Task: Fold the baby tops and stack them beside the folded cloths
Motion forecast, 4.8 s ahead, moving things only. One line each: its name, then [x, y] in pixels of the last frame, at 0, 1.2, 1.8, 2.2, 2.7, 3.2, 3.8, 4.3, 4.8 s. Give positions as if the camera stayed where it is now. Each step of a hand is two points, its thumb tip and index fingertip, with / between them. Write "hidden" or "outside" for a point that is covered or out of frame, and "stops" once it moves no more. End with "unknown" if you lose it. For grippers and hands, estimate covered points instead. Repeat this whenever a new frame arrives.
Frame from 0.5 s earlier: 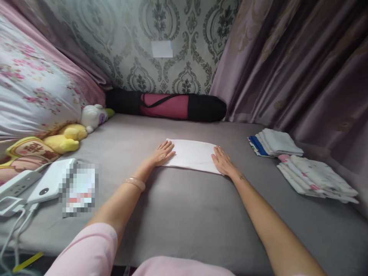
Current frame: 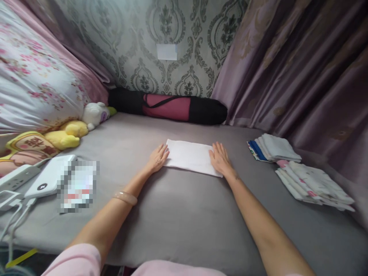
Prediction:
left hand: [168, 152]/[167, 146] [167, 153]/[167, 149] [166, 153]/[167, 149] [164, 151]/[167, 149] [162, 148]/[164, 146] [162, 149]/[164, 146] [167, 155]/[168, 152] [184, 151]/[187, 150] [193, 153]/[193, 148]
right hand: [211, 152]/[214, 145] [189, 153]/[194, 146] [177, 150]/[181, 143] [176, 151]/[181, 144] [166, 148]/[170, 141] [164, 150]/[167, 144] [208, 149]/[207, 145] [217, 155]/[217, 161] unknown

